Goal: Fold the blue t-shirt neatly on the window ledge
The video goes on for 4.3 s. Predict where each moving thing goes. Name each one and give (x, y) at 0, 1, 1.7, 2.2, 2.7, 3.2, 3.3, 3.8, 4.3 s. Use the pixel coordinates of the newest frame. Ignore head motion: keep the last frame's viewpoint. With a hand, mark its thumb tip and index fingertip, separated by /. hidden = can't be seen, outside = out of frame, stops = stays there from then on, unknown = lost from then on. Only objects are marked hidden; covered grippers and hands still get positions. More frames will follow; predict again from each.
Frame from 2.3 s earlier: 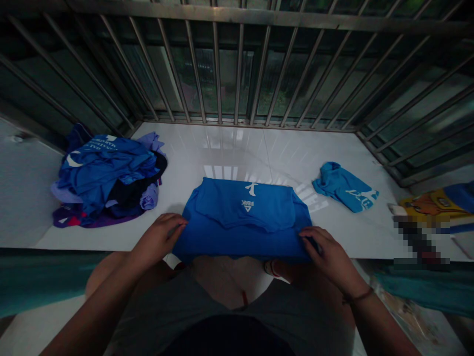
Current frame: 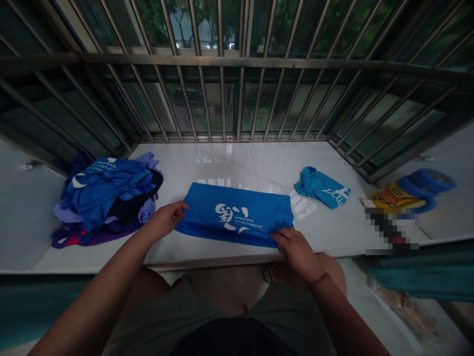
royal blue t-shirt with star logo: (237, 215) (257, 229) (250, 230) (249, 231) (249, 230) (256, 226) (267, 211) (328, 186) (328, 188)
left hand: (186, 215)/(189, 211) (205, 258)/(214, 250) (227, 200)/(227, 197) (219, 208)/(221, 206) (234, 225)/(230, 211) (229, 222)/(225, 211) (229, 223)/(225, 212) (229, 224)/(228, 215) (229, 224)/(229, 215)
right hand: (276, 241)/(269, 236) (281, 209)/(284, 206) (241, 250)/(230, 243) (233, 263)/(227, 255) (265, 204)/(273, 196) (267, 211)/(267, 208) (279, 195)/(280, 191) (345, 188)/(358, 190) (301, 232)/(302, 222)

